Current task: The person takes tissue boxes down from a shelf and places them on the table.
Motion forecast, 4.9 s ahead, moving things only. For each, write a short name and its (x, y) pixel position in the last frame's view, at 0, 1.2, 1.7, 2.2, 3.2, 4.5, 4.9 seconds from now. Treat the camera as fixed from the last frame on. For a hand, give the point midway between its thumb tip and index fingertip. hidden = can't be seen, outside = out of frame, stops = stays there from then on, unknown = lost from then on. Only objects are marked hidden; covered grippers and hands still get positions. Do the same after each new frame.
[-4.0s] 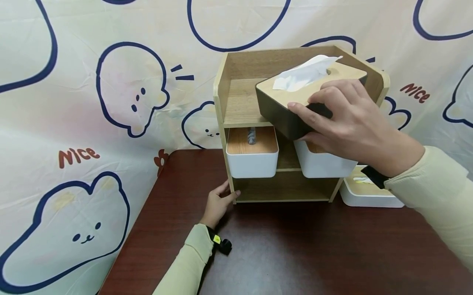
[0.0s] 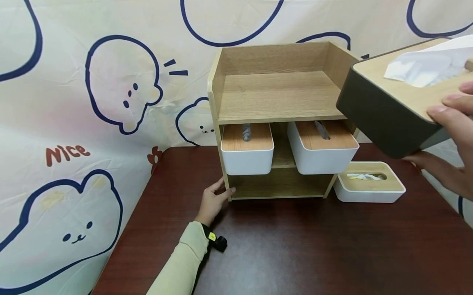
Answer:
dark green tissue box with wooden lid: (414, 97) hidden (425, 115) (426, 118) (431, 130) (431, 152) (430, 160)

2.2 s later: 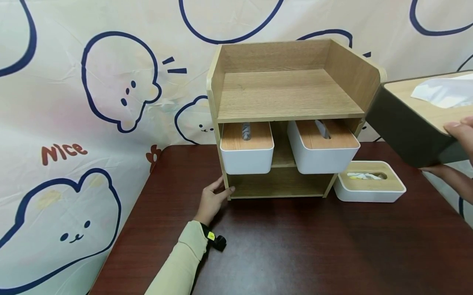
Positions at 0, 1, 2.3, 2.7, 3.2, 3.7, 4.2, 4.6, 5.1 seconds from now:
dark green tissue box with wooden lid: (430, 117) (435, 130) (434, 153) (433, 160) (434, 169) (429, 176) (423, 186) (422, 189) (417, 200)
right hand: (438, 142) (439, 152) (434, 175) (428, 181) (423, 190) (416, 197) (410, 205) (409, 209) (397, 222)

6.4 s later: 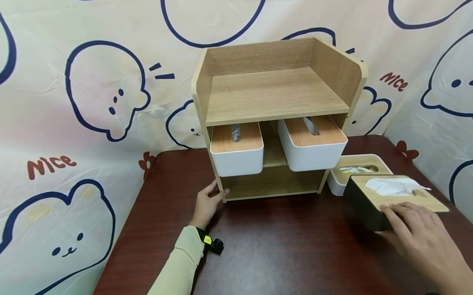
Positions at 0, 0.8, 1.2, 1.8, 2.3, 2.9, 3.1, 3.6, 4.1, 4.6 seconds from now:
dark green tissue box with wooden lid: (393, 201) (386, 207) (385, 208) (381, 209) (379, 209) stops
right hand: (379, 220) (371, 224) (369, 225) (367, 225) (366, 225) (363, 227) (362, 227) (360, 229) (358, 231) (358, 234)

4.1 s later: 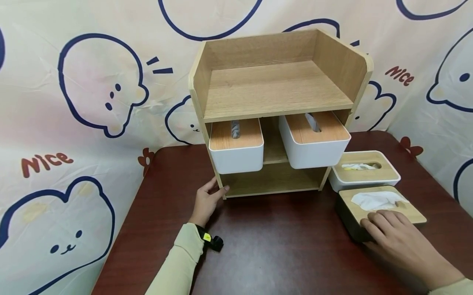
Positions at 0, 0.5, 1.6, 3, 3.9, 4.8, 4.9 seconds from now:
right hand: (360, 230) (360, 233) (357, 236) (359, 229) (356, 207) (356, 145) (357, 140)

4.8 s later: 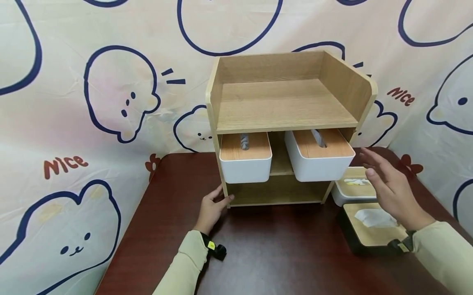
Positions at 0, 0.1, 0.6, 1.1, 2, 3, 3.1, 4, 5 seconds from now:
left hand: (224, 189) (224, 188) (224, 188) (225, 189) (223, 190) (225, 189) (225, 189) (214, 201) (231, 198)
right hand: (360, 160) (361, 155) (358, 137) (344, 144) (335, 154) stops

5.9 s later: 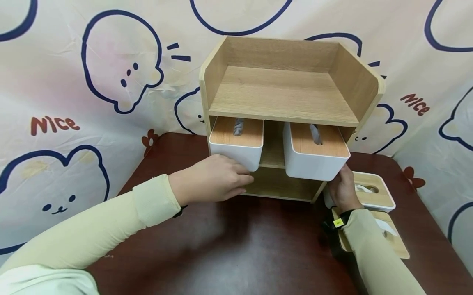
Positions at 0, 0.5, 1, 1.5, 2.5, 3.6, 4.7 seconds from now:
left hand: (243, 186) (255, 173) (272, 169) (283, 165) (302, 171) (323, 165) (318, 163)

